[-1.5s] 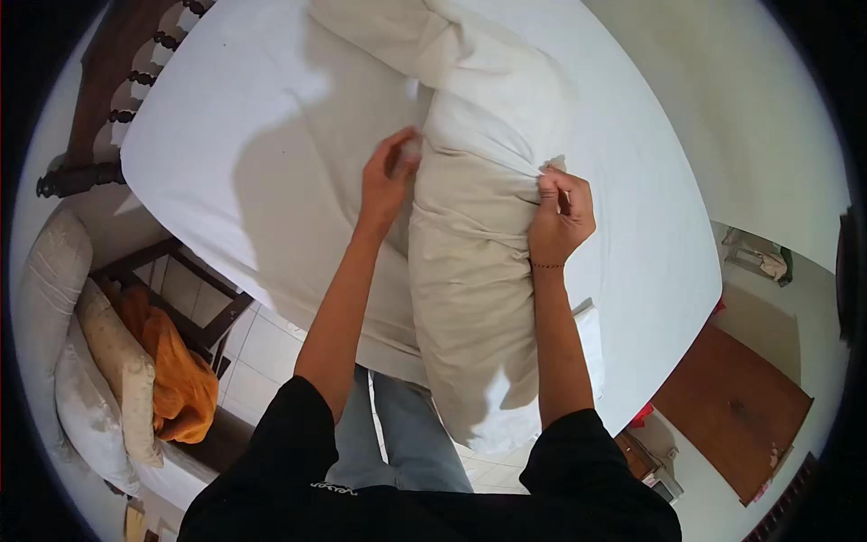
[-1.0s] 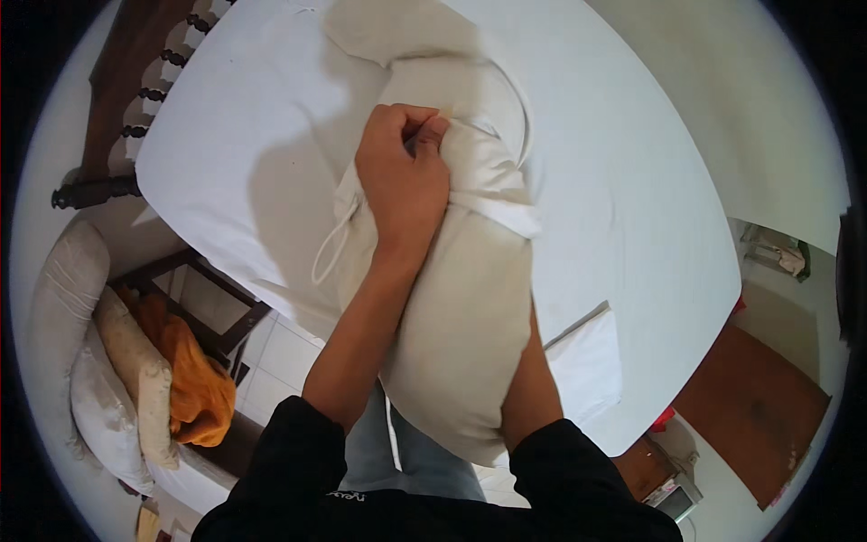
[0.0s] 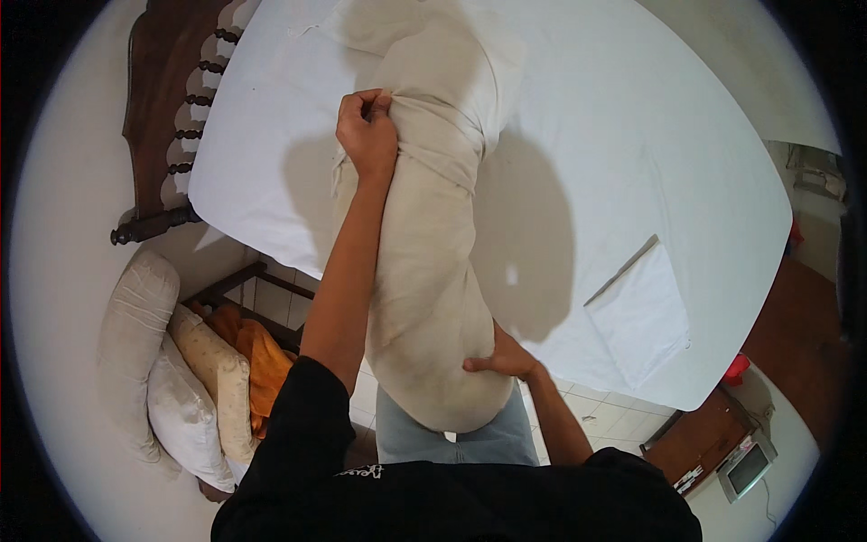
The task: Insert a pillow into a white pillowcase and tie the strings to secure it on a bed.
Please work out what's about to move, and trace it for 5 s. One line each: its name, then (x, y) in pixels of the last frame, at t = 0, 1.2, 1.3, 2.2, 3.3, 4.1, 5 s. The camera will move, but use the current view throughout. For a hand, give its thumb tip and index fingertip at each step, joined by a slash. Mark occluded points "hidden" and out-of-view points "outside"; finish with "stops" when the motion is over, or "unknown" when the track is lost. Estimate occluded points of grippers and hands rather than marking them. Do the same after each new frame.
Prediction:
long beige bolster pillow: (428, 217) (426, 209) (423, 209) (423, 204) (358, 236) (349, 257) (365, 231)
white pillowcase with strings: (436, 81) (448, 94) (446, 101) (434, 107) (342, 122) (351, 125) (365, 125)
left hand: (382, 98)/(381, 98) (407, 126)/(411, 117) (402, 139)/(403, 132) (383, 133)/(378, 136) (333, 122)/(264, 144) (356, 194)/(366, 185) (323, 158)/(322, 156)
right hand: (464, 363)/(471, 315) (471, 144)/(471, 138) (474, 160)/(470, 156) (472, 142)/(466, 125) (367, 207)/(388, 172) (387, 224)/(381, 219) (370, 160)/(367, 152)

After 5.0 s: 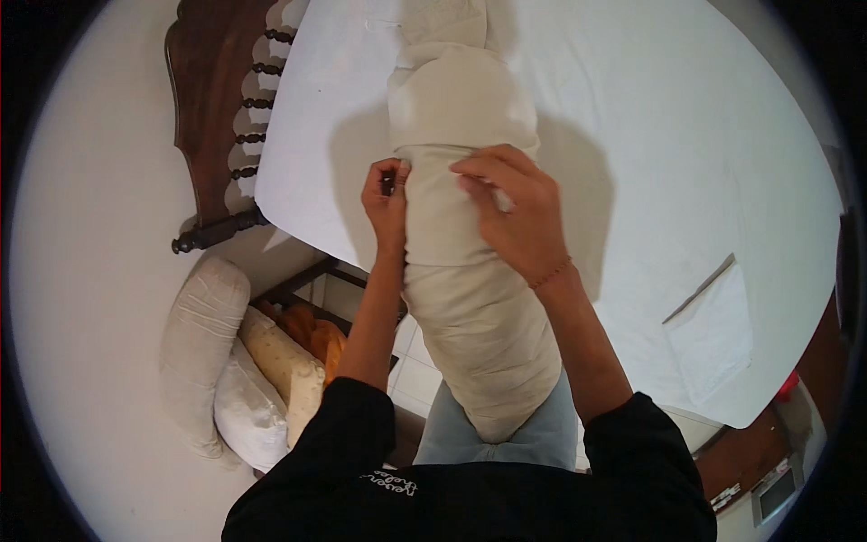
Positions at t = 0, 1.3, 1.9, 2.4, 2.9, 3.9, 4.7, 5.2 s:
long beige bolster pillow: (461, 251) (471, 269) (508, 252) (526, 263) (586, 262) (536, 263) (543, 261) (499, 256)
white pillowcase with strings: (457, 135) (464, 142) (516, 132) (496, 136) (598, 144) (482, 164) (514, 138) (407, 167)
left hand: (406, 167)/(405, 164) (427, 126)/(423, 107) (455, 168)/(453, 163) (492, 247)/(490, 242) (562, 254)/(562, 248) (492, 291)/(486, 288) (500, 243)/(506, 242) (447, 283)/(445, 279)
right hand: (471, 181)/(468, 172) (505, 214)/(498, 216) (578, 214)/(580, 212) (497, 194)/(486, 180) (577, 93)/(582, 89) (526, 146)/(522, 137) (562, 146)/(569, 116) (447, 186)/(459, 138)

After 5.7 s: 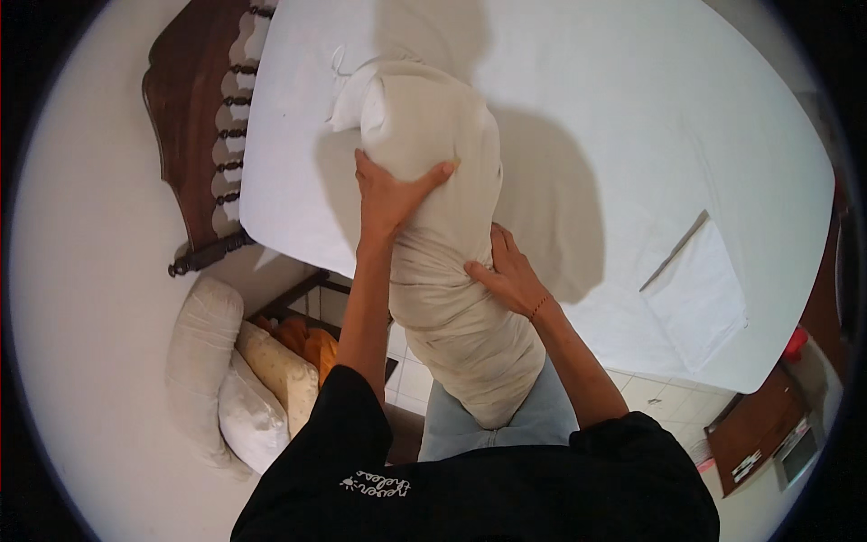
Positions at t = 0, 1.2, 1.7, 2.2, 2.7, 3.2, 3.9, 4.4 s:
long beige bolster pillow: (440, 264) (384, 266) (401, 261) (413, 244) (476, 241) (495, 234) (485, 245) (492, 265)
white pillowcase with strings: (431, 163) (366, 173) (395, 171) (418, 157) (438, 141) (473, 132) (453, 147) (468, 172)
left hand: (445, 170)/(364, 151) (325, 212)/(339, 201) (335, 190)/(347, 187) (352, 198)/(361, 183) (456, 230)/(456, 225) (440, 181)/(443, 181) (401, 182)/(404, 178) (442, 249)/(461, 244)
right hand: (463, 267)/(489, 222) (443, 219)/(434, 217) (442, 223)/(445, 213) (482, 165)/(491, 148) (473, 170)/(460, 166) (531, 158)/(524, 153) (502, 189)/(509, 144) (533, 200)/(528, 197)

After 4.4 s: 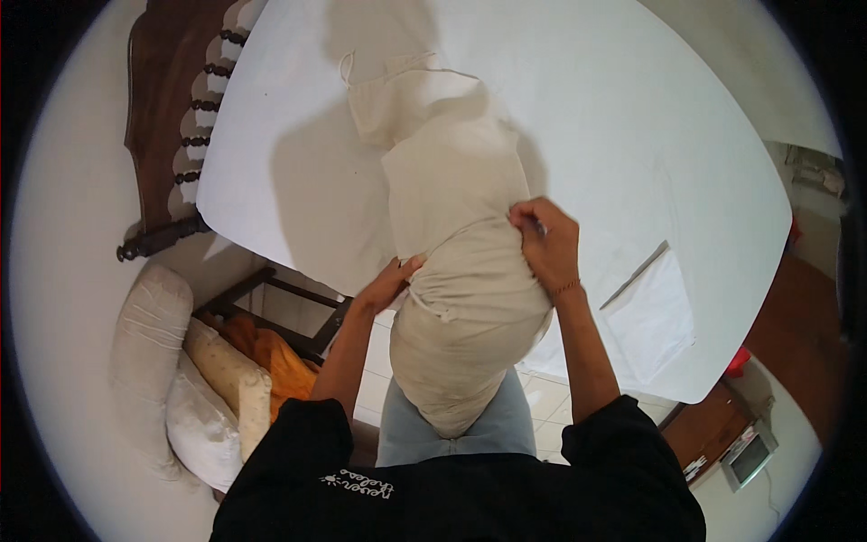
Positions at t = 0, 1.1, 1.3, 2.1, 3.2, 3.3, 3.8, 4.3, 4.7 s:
long beige bolster pillow: (471, 278) (418, 258) (417, 270) (400, 252) (377, 256) (390, 256) (422, 263) (460, 271) (486, 269)
white pillowcase with strings: (458, 183) (451, 143) (441, 135) (353, 137) (387, 153) (398, 154) (445, 161) (441, 169) (461, 159)
left hand: (422, 257)/(433, 254) (368, 190)/(385, 188) (368, 212)/(374, 210) (328, 174)/(318, 152) (324, 156)/(325, 146) (345, 170)/(338, 165) (383, 165)/(391, 164) (426, 257)/(420, 258) (465, 255)/(463, 252)
right hand: (522, 219)/(518, 216) (464, 209)/(461, 203) (431, 200)/(419, 188) (411, 134)/(405, 132) (396, 245)/(398, 238) (401, 208)/(408, 196) (461, 236)/(460, 235) (479, 225)/(476, 220) (485, 211)/(477, 206)

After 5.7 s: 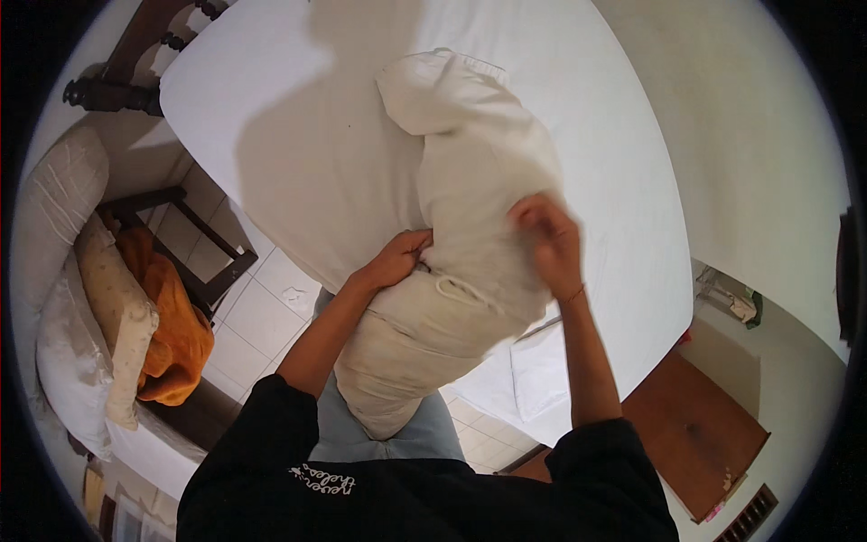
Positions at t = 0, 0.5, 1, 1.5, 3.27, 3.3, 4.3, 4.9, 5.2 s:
long beige bolster pillow: (467, 282) (413, 259) (409, 248) (485, 153) (487, 189) (484, 189) (503, 225) (518, 231) (500, 222)
white pillowcase with strings: (485, 176) (449, 159) (454, 154) (571, 46) (548, 113) (545, 111) (559, 143) (574, 154) (549, 146)
left hand: (420, 247)/(431, 251) (422, 211)/(439, 192) (366, 237)/(346, 206) (492, 56)/(465, 38) (474, 174)/(506, 178) (476, 171)/(507, 176) (488, 229)/(510, 224) (509, 212)/(522, 204) (457, 224)/(468, 209)
right hand: (532, 233)/(520, 220) (480, 214)/(481, 212) (459, 242)/(470, 234) (575, 92)/(579, 88) (448, 210)/(491, 193) (454, 210)/(494, 195) (547, 196)/(569, 214) (484, 222)/(508, 199) (448, 240)/(467, 209)

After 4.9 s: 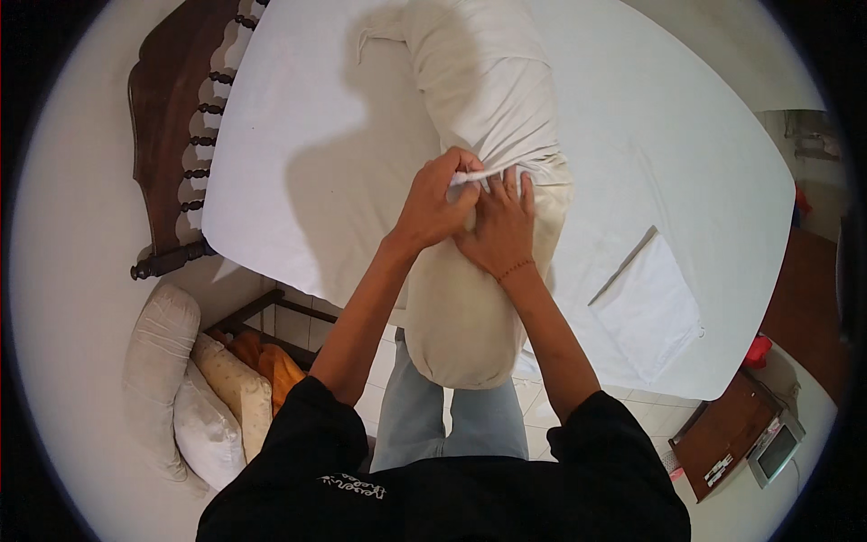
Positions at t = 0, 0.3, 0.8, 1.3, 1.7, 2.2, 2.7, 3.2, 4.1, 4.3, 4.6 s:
long beige bolster pillow: (494, 196) (475, 198) (434, 191) (413, 195) (409, 186) (345, 172) (336, 173) (332, 176) (348, 153) (350, 148) (353, 143)
white pillowcase with strings: (488, 92) (463, 103) (433, 87) (415, 99) (406, 95) (355, 69) (337, 96) (344, 91) (352, 73) (361, 62) (363, 55)
left hand: (469, 186)/(476, 171) (430, 225)/(428, 208) (400, 182)/(403, 166) (436, 248)/(440, 211) (377, 222)/(393, 170) (357, 243)/(368, 208) (350, 187)/(334, 156) (378, 264)/(343, 211) (319, 200)/(300, 187) (369, 241)/(303, 204) (341, 214)/(315, 190)
right hand: (457, 208)/(471, 173) (436, 241)/(442, 205) (432, 245)/(443, 202) (446, 171)/(447, 158) (446, 148)/(448, 138) (377, 136)/(382, 130) (348, 217)/(344, 206) (391, 170)/(400, 148) (384, 176)/(393, 155) (401, 150)/(413, 136) (407, 134)/(411, 123)

